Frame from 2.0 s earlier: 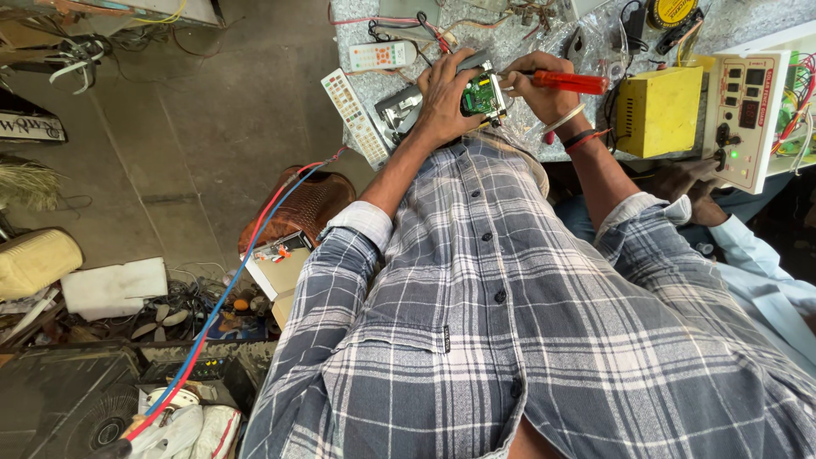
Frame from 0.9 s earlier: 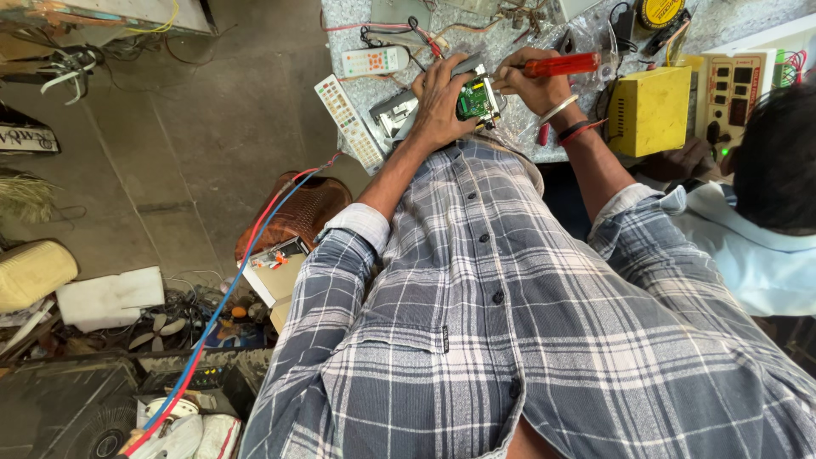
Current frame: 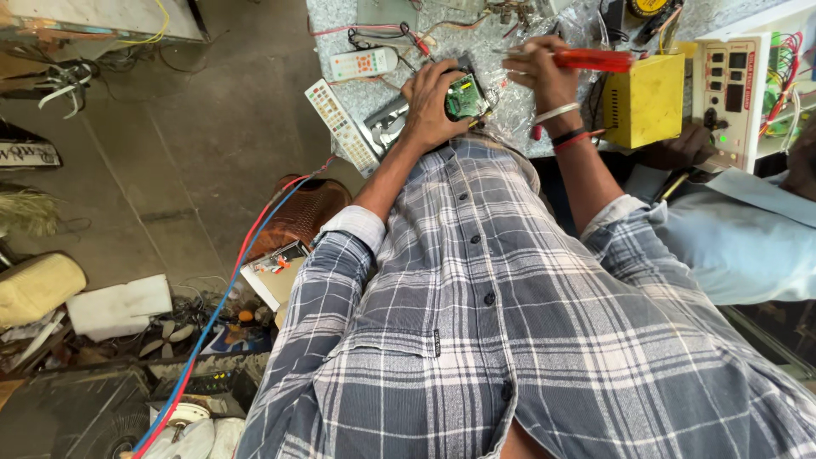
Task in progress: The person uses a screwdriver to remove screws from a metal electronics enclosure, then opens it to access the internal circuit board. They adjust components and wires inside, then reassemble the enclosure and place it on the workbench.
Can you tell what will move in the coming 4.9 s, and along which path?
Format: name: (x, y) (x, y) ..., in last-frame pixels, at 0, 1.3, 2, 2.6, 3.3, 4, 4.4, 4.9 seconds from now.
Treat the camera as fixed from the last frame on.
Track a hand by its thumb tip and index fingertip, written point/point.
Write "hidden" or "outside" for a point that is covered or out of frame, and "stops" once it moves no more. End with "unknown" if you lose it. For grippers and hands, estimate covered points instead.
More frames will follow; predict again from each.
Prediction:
red-handled screwdriver: (581, 59) (529, 18) (556, 3) (556, 3) (556, 3) hidden hidden hidden
small green circuit board: (463, 98) (497, 70) (508, 48) (520, 26) (520, 26) hidden hidden hidden
open silver player chassis with black front: (395, 121) (413, 76) (423, 80) (422, 86) (350, 134) stops
grey metal enclosure tray: hidden hidden outside outside (446, 55) (442, 50) (458, 65) (469, 75)
brown circuit board with yellow components: hidden hidden outside outside (459, 5) outside (470, 15) (490, 30)
left hand: (473, 123)/(467, 72) (511, 78)/(472, 35) (400, 58)/(374, 31) (395, 98)/(382, 79) (444, 40)/(441, 15) (399, 43)/outside (402, 76)/outside (419, 88)/(419, 11)
right hand: (529, 48)/(524, 47) (524, 61)/(528, 58) outside outside (448, 87)/(447, 66) (501, 11)/outside (537, 63)/outside (574, 5)/outside

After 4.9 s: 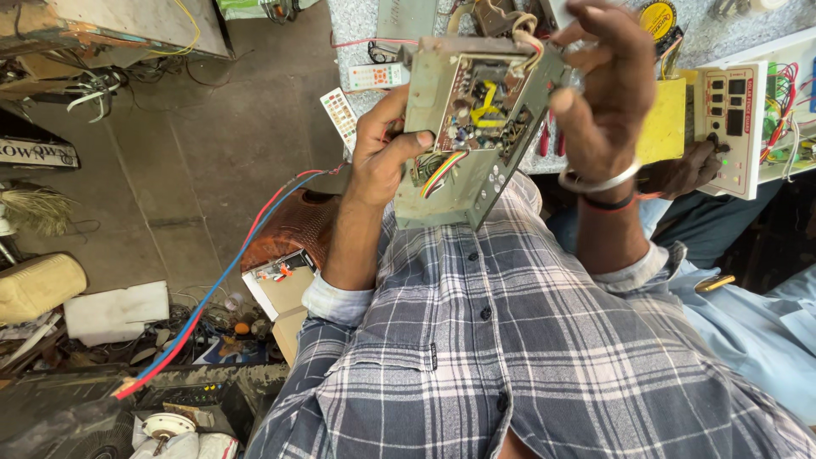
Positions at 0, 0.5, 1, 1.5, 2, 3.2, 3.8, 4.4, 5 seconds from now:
grey metal enclosure tray: (465, 134) (465, 133) (468, 140) (446, 132) (462, 115) (457, 57) (457, 76) (454, 77) (457, 83)
brown circuit board with yellow components: (483, 102) (488, 98) (492, 104) (449, 83) (463, 58) (479, 30) (482, 49) (479, 46) (489, 46)
left hand: (426, 141)/(430, 85) (431, 137)/(439, 82) (436, 141)/(444, 87) (405, 129)/(414, 80) (415, 107)/(391, 69) (431, 108)/(429, 82) (440, 116)/(432, 96) (441, 112)/(433, 98) (442, 122)/(450, 95)
right hand: (538, 101)/(584, 15) (532, 60)/(534, 54) (538, 72)/(541, 64) (488, 123)/(503, 38) (503, 108)/(506, 37) (445, 107)/(455, 97) (450, 120)/(455, 112) (455, 123)/(460, 108) (453, 108)/(515, 14)

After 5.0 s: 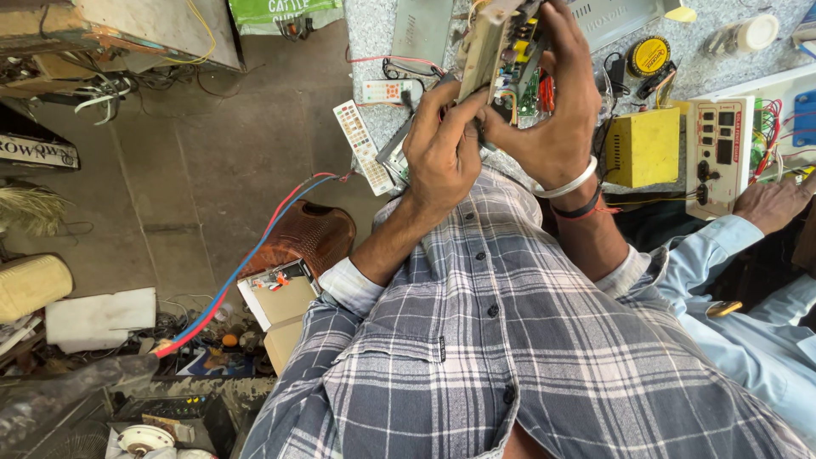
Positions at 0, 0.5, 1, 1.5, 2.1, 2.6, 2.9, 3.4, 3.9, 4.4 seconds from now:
grey metal enclosure tray: (487, 79) (487, 83) (481, 116) (475, 135) (473, 147) (482, 140) stops
brown circuit board with yellow components: (520, 46) (518, 50) (499, 71) (492, 89) (490, 93) (481, 79) stops
left hand: (468, 116)/(481, 88) (464, 110)/(470, 99) (466, 102)/(451, 73) (454, 108)/(435, 64) (464, 78)/(478, 58) (451, 62)/(458, 52) (449, 64)/(448, 56) (449, 63)/(465, 44) (452, 60)/(457, 51) (458, 53)/(460, 39)
right hand: (480, 103)/(550, 15) (469, 115)/(540, 24) (499, 97)/(520, 44) (474, 108)/(515, 45) (472, 108)/(509, 54) (465, 102)/(500, 29) (463, 103)/(495, 25) (466, 102)/(502, 27) stops

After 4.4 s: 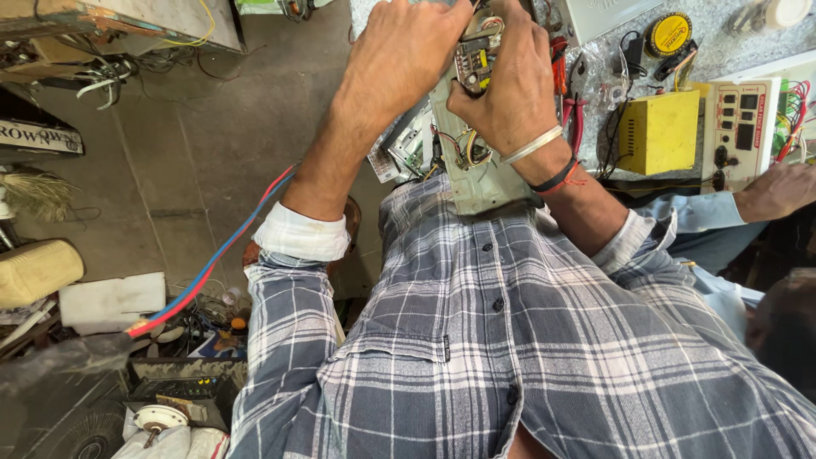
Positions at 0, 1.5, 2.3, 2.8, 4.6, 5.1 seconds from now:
grey metal enclosure tray: (478, 128) (482, 118) (492, 128) (491, 127) (505, 138) (514, 131)
brown circuit board with yellow components: (476, 65) (490, 58) (479, 73) (471, 75) (491, 78) (499, 72)
left hand: (453, 32)/(454, 17) (436, 46)/(453, 31) (483, 134)/(481, 20) (470, 132)/(467, 27) (493, 125)/(497, 56) (502, 118)/(505, 48)
right hand: (461, 83)/(497, 6) (470, 81)/(521, 14) (506, 80)/(528, 32) (501, 78)/(513, 37) unknown

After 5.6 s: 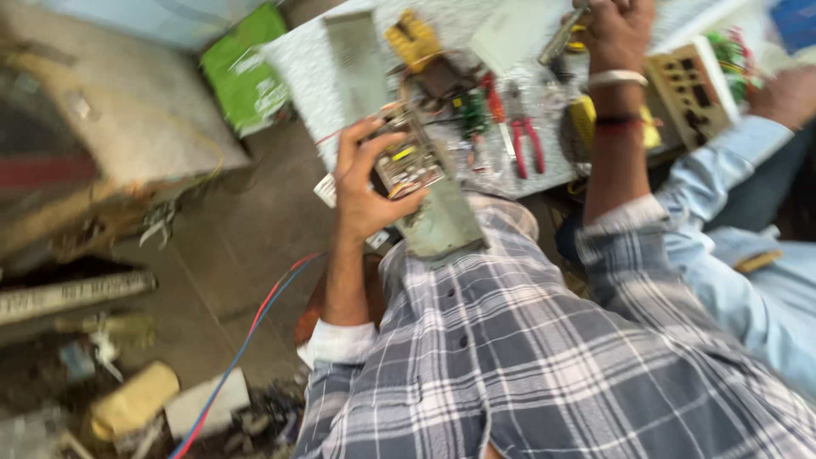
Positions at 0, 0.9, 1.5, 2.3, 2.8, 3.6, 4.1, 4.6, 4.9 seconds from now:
grey metal enclosure tray: (428, 189) (415, 192) (414, 193) (414, 196) (415, 194) stops
clear olive-handled screwdriver: (564, 38) (498, 109) (449, 143) (458, 137) (464, 135) (475, 118) (476, 98) (478, 121) (476, 126)
left hand: (421, 190)/(398, 137) (415, 194)/(383, 148) (417, 194)/(385, 153) (419, 194)/(380, 159) (425, 200)/(384, 175) (428, 200)/(380, 175) (429, 200)/(379, 173) stops
right hand: (589, 1)/outside (452, 103)/(432, 103) (414, 139)/(407, 125) (413, 137)/(414, 124) (412, 138)/(417, 126) (413, 127)/(422, 118) (426, 109)/(434, 102) (429, 122)/(437, 112) (420, 131)/(426, 119)

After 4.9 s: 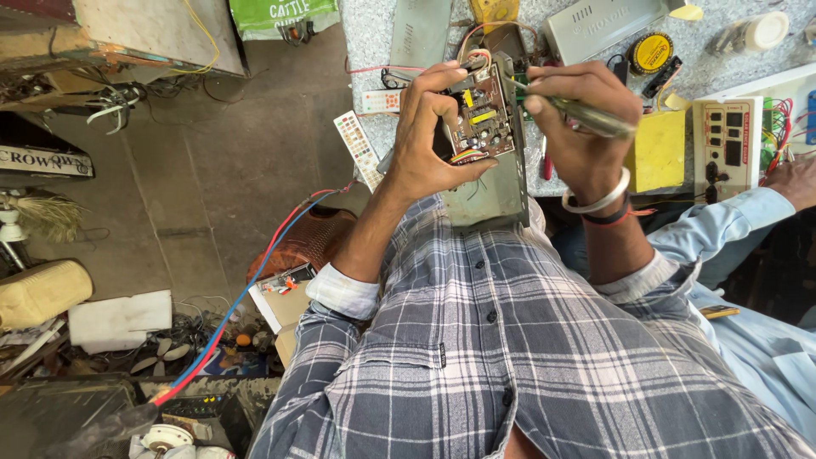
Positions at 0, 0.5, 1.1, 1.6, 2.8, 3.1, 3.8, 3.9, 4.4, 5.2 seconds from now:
grey metal enclosure tray: (486, 158) (487, 156) (488, 155) (487, 157) (489, 160) (488, 161) (473, 158) (463, 149) (423, 129) (406, 46)
brown circuit board with yellow components: (479, 116) (478, 115) (480, 118) (479, 120) (475, 118) (477, 114) (478, 93) (501, 76) (581, 109) (574, 103)
clear olive-handled screwdriver: (584, 112) (583, 78) (566, 114) (562, 118) (572, 96) (581, 81) (557, 111) (582, 94) (631, 108) hidden
left hand: (491, 160)/(454, 121) (492, 158)/(456, 122) (490, 157)/(452, 124) (489, 160)/(455, 130) (491, 161)/(441, 127) (492, 161)/(444, 121) (481, 140)/(443, 88) (465, 122)/(428, 81) (366, 117)/(359, 98) (396, 62)/(387, 46)
right hand: (523, 98)/(534, 87) (540, 73)/(536, 70) (513, 98)/(524, 82) (511, 98)/(520, 83) (518, 87)/(523, 81) (547, 75)/(539, 72) (504, 109)/(526, 100) (527, 90)/(551, 79) (595, 112)/(614, 101) (575, 101)/(587, 92)

